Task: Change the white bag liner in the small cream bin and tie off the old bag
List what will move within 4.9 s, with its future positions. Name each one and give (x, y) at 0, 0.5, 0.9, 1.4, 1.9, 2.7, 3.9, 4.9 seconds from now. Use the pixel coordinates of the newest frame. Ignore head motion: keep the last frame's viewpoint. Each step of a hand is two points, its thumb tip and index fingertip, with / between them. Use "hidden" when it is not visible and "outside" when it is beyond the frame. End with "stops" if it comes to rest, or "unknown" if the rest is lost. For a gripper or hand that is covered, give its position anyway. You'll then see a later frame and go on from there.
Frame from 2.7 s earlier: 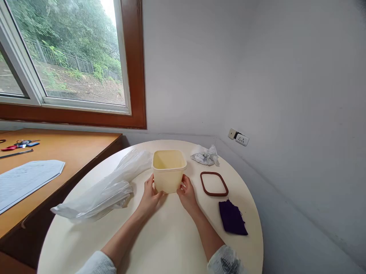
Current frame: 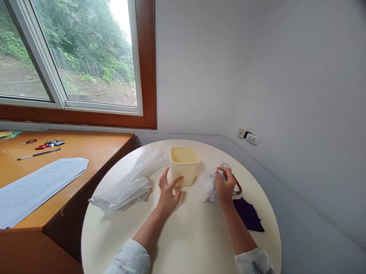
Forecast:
crumpled white bag liner: (212, 185) (197, 194) (193, 205) (189, 207) (190, 210) (188, 204) (190, 208) (186, 212)
left hand: (176, 190)/(183, 178) (181, 187)/(181, 191) (191, 192)/(191, 189) (184, 190)/(186, 192) (187, 196)/(190, 194) (184, 190)/(183, 189) (190, 189)/(186, 191) (186, 189)/(185, 191)
right hand: (219, 172)/(218, 169) (202, 183)/(201, 179) (195, 187)/(193, 177) (197, 187)/(198, 175) (195, 195)/(191, 179) (195, 189)/(196, 179) (194, 187)/(194, 184) (193, 188)/(190, 187)

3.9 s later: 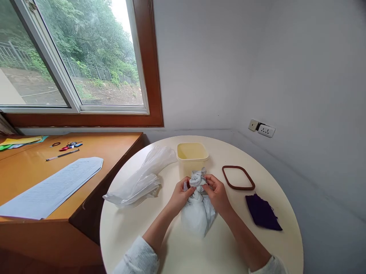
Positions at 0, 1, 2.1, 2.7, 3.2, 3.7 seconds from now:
crumpled white bag liner: (198, 205) (194, 209) (195, 210) stops
right hand: (201, 183)/(201, 180) (200, 185)/(198, 183) (199, 186)/(204, 193) (202, 188)/(197, 185) (202, 188)/(200, 194) (202, 185)/(198, 184)

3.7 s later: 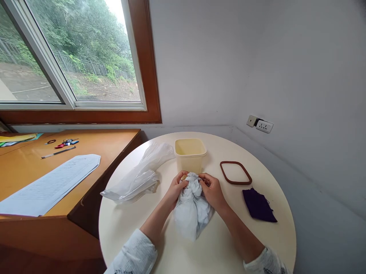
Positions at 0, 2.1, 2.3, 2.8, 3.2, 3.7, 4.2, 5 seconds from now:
left hand: (191, 182)/(189, 177) (186, 174)/(184, 176) unknown
right hand: (199, 181)/(195, 179) (190, 197)/(185, 187) (201, 185)/(198, 186) (210, 176)/(213, 167) (218, 175)/(215, 170) (206, 183)/(200, 188) (195, 184)/(188, 181) (198, 182)/(207, 189)

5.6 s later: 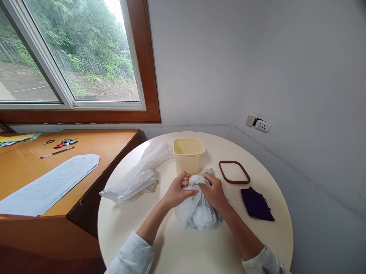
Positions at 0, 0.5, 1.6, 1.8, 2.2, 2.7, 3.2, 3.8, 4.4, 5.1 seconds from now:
crumpled white bag liner: (198, 204) (203, 204) (186, 130) (186, 131) (189, 136) (188, 137) (188, 137) (189, 139) (186, 142) (186, 149)
left hand: (199, 192)/(191, 183) (189, 182)/(188, 187) (184, 120)/(182, 117) (182, 123)/(180, 121) (187, 134)/(182, 130) (185, 137)/(180, 133) (189, 136)/(184, 133) (188, 144)/(184, 141) (181, 147)/(181, 147) (178, 153)/(177, 146)
right hand: (199, 182)/(205, 187) (207, 178)/(208, 184) (185, 109)/(186, 111) (183, 112)/(183, 114) (187, 118)/(186, 118) (203, 139)/(205, 141) (200, 138)/(196, 132) (200, 142)/(196, 137) (196, 149)/(192, 145) (201, 152)/(199, 152)

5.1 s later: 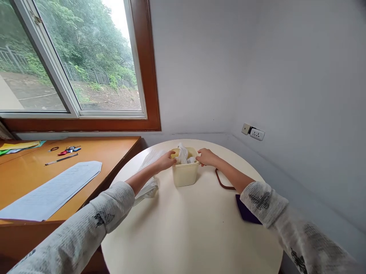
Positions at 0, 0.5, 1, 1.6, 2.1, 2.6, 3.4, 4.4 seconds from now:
small cream plastic bin: (185, 168) (192, 194) (191, 197) stops
crumpled white bag liner: (185, 156) (191, 176) (190, 174) (192, 176) (190, 168) (190, 163) (189, 160) (187, 193)
left hand: (177, 160)/(176, 153) (183, 180)/(179, 176) unknown
right hand: (198, 160)/(197, 159) (203, 172)/(202, 167) (196, 162)/(195, 163) (191, 162)/(194, 155) (205, 156)/(204, 154) (213, 147)/(213, 140) (232, 152)/(224, 140) (227, 202)/(229, 199)

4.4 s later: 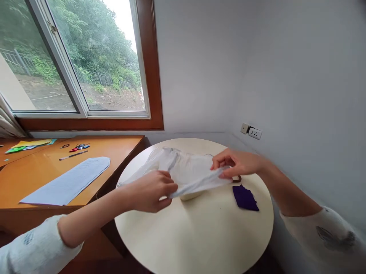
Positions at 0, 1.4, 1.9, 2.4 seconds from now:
small cream plastic bin: (191, 192) (191, 177) (189, 175) (190, 179)
left hand: (171, 200)/(168, 205) (188, 173)/(175, 154) (172, 153)/(180, 154) (175, 171)/(181, 172)
right hand: (219, 177)/(222, 176) (208, 161)/(211, 146) (203, 157)/(197, 155) (200, 171)/(196, 174)

